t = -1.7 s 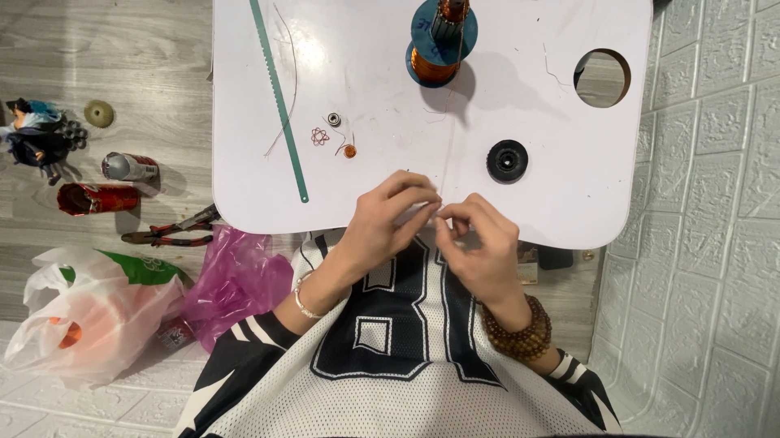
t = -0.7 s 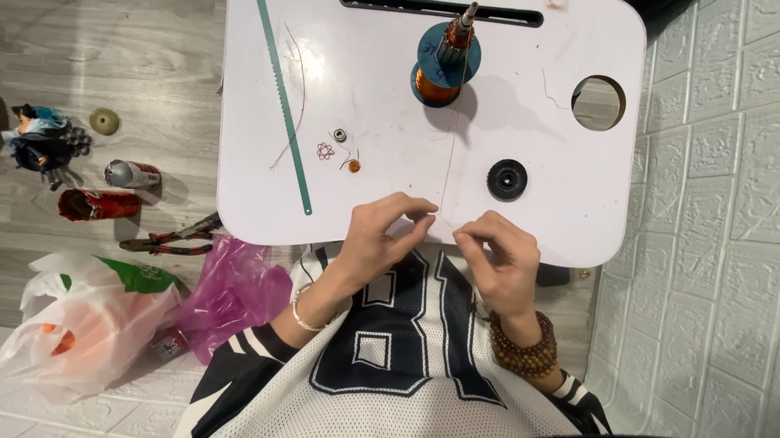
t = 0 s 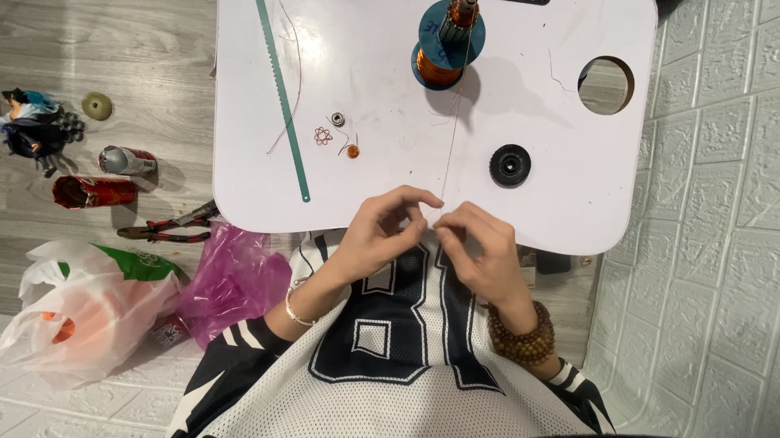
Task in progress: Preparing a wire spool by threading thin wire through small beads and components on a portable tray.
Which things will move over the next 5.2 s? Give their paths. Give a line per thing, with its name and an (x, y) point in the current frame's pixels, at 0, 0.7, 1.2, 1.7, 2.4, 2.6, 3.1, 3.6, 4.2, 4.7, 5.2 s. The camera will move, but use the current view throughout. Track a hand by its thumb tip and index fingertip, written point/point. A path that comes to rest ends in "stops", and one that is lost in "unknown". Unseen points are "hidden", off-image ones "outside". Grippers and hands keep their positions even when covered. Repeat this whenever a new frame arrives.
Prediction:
thin copper wire strand: (455, 129) (452, 127) (445, 127) (447, 125) (449, 126) (452, 121) (448, 131) (443, 133) (441, 136) stops
left hand: (425, 225)/(438, 205) (429, 212)/(439, 209) (434, 221)/(443, 225) (427, 223)/(440, 234) (433, 228)/(433, 246) (432, 222)/(435, 244) (430, 223)/(427, 239) (431, 232)/(434, 243) (423, 221)/(424, 212) (425, 214)/(437, 212) (425, 211)/(439, 212)
right hand: (440, 225)/(433, 229) (436, 201)/(435, 204) (433, 201)/(428, 203) (431, 198)/(427, 204) (443, 165)/(441, 168) (452, 144)/(446, 145) (429, 219)/(430, 218) (423, 214)/(417, 212) (432, 218)/(427, 221) (427, 222)/(425, 222) (433, 215)/(431, 209)

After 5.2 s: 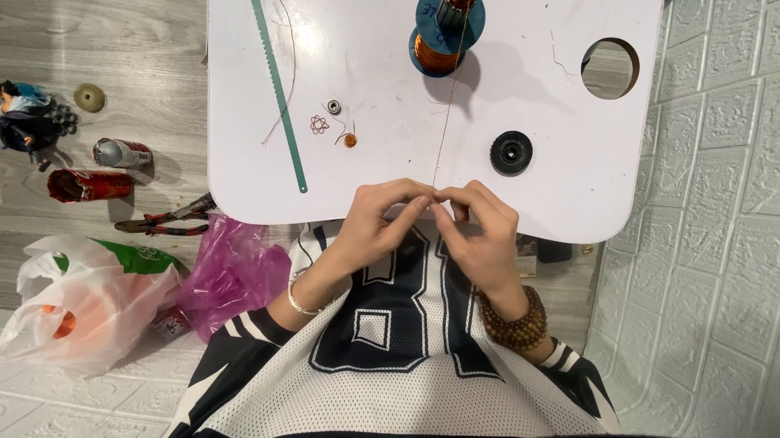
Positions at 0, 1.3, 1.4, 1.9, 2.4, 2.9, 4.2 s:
left hand: (425, 199)/(440, 199) (431, 198)/(433, 224) (428, 199)/(429, 222) (428, 194)/(422, 213) (420, 200)/(416, 217) (418, 201)/(412, 221) (419, 203)/(419, 203)

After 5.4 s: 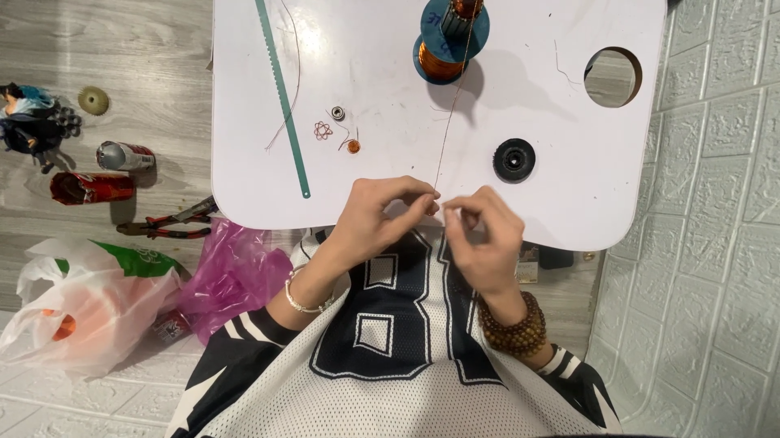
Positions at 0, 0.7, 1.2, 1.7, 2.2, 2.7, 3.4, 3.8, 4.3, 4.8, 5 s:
thin copper wire strand: (448, 124) (458, 110) (453, 112) (451, 120) (452, 122) (451, 124) (454, 112) (506, 92) (489, 108) (460, 129) (461, 128)
left hand: (428, 200)/(441, 195) (430, 209)/(427, 208) (426, 206)/(429, 204) (426, 207)/(432, 202) (420, 205)/(428, 202) (424, 197)/(430, 188) (422, 185)/(429, 187) (410, 195)/(414, 180) (438, 198)/(443, 194) (438, 215)/(447, 211) (436, 218)/(447, 216)
right hand: (448, 206)/(443, 203) (440, 176)/(436, 187) (438, 178)/(437, 185) (431, 199)/(430, 198) (436, 200)/(431, 207) (435, 194)/(430, 196) (433, 180)/(429, 186) (460, 174)/(460, 178) (450, 195)/(446, 195) (451, 208)/(448, 213) (454, 208)/(454, 213)

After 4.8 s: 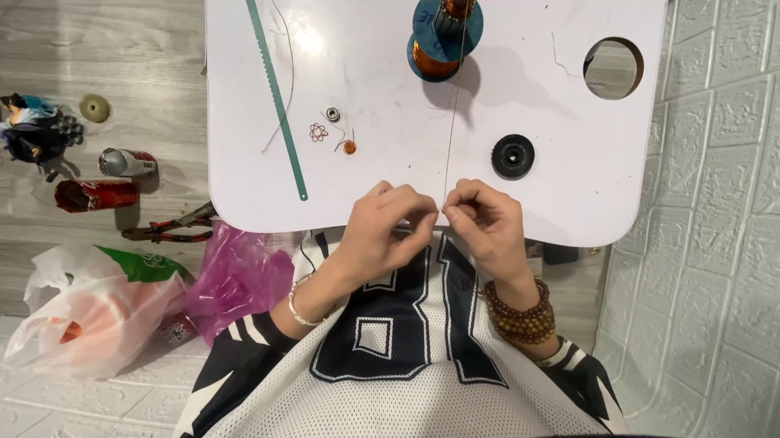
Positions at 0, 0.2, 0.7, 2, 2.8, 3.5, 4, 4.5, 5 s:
thin copper wire strand: (452, 129) (453, 128) (453, 126) (445, 131) (446, 125) (442, 117) (438, 120) (442, 115) (443, 124)
left hand: (432, 215)/(441, 211) (430, 219)/(441, 217) (436, 232)/(446, 229) (427, 204)/(430, 199) (424, 202)/(428, 200) (430, 220)/(431, 221) (421, 203)/(423, 196) (430, 218)/(439, 223) (432, 223)/(437, 217)
right hand: (445, 209)/(442, 213) (449, 209)/(449, 214) (450, 194)/(442, 192) (437, 204)/(432, 205) (432, 199)/(436, 202) (422, 200)/(415, 201) (433, 208)/(428, 209) (421, 201)/(415, 195) (432, 203)/(423, 207)

